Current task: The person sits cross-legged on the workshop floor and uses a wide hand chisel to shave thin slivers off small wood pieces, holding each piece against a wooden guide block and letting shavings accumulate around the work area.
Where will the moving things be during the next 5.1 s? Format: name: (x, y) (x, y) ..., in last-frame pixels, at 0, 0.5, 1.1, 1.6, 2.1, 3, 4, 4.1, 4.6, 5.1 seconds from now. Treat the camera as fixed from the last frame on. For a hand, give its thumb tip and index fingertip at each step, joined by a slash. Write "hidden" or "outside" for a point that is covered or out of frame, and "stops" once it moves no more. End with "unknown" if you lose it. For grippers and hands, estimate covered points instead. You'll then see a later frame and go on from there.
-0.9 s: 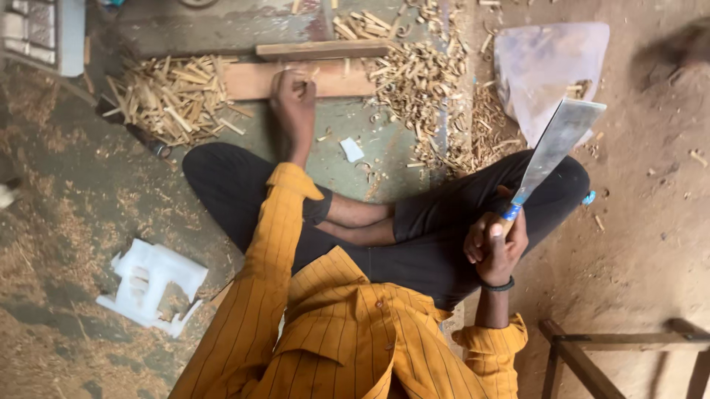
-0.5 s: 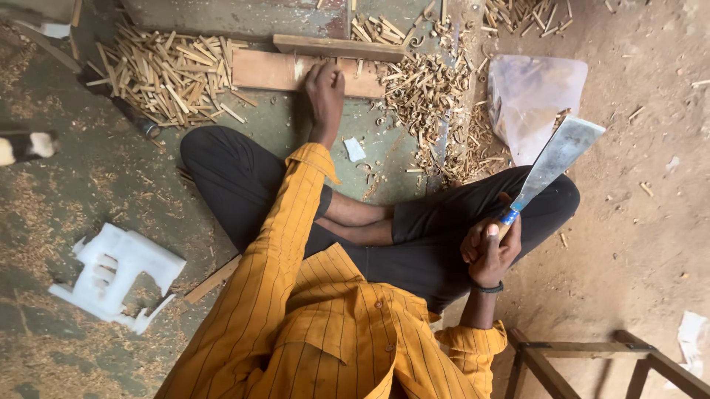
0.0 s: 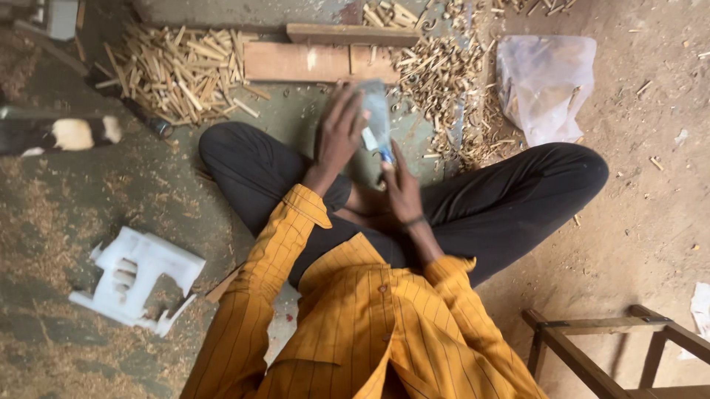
wide chisel with blue collar: (380, 135) (362, 126) (351, 98) (399, 141) (377, 134) (351, 97) (522, 96) (514, 98) (504, 105) (503, 104)
left hand: (362, 113)/(357, 88) (368, 122)/(360, 100) (357, 81)/(361, 65) (356, 63)/(348, 50) (345, 53)/(344, 48) (355, 79)/(359, 59) (307, 21)/(303, 1) (363, 9)/outside outside outside
right hand: (386, 166)/(397, 141) (363, 153)/(372, 129) (358, 113)/(364, 91) (398, 169)/(401, 149) (379, 160)/(386, 139) (353, 117)/(356, 97) (497, 134)/(494, 120) (495, 134)/(490, 117) (494, 140)/(484, 122) (493, 136)/(481, 120)

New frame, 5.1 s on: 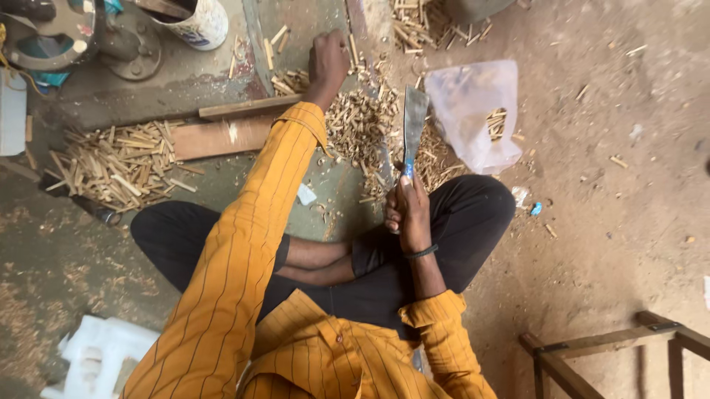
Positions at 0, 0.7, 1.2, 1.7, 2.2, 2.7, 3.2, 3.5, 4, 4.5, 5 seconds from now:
wide chisel with blue collar: (410, 146) (411, 147) (411, 142) (415, 141) (416, 139) (415, 141) (416, 136) (414, 130) (421, 134) (420, 135) (363, 167)
small wood piece: hidden (371, 41) (325, 81) (283, 117) (250, 120) (279, 118) (277, 112) (274, 117) (267, 125) stops
left hand: (341, 45)/(344, 41) (373, 49)/(367, 31) (261, 132)/(255, 129) (285, 129)/(283, 119) (260, 129)/(251, 120) (287, 126)/(278, 118) (287, 123)/(281, 112) (266, 134)/(257, 114) outside (129, 229)/(127, 211) (94, 244)/(85, 235)
right hand: (405, 179)/(397, 163) (404, 174)/(396, 165) (410, 168)/(401, 163) (414, 164)/(403, 157) (414, 165)/(404, 157) (414, 164)/(404, 158) (414, 163)/(403, 157) (409, 152)/(399, 144) (423, 150)/(408, 148) (426, 150)/(416, 153) (364, 193)/(364, 185)

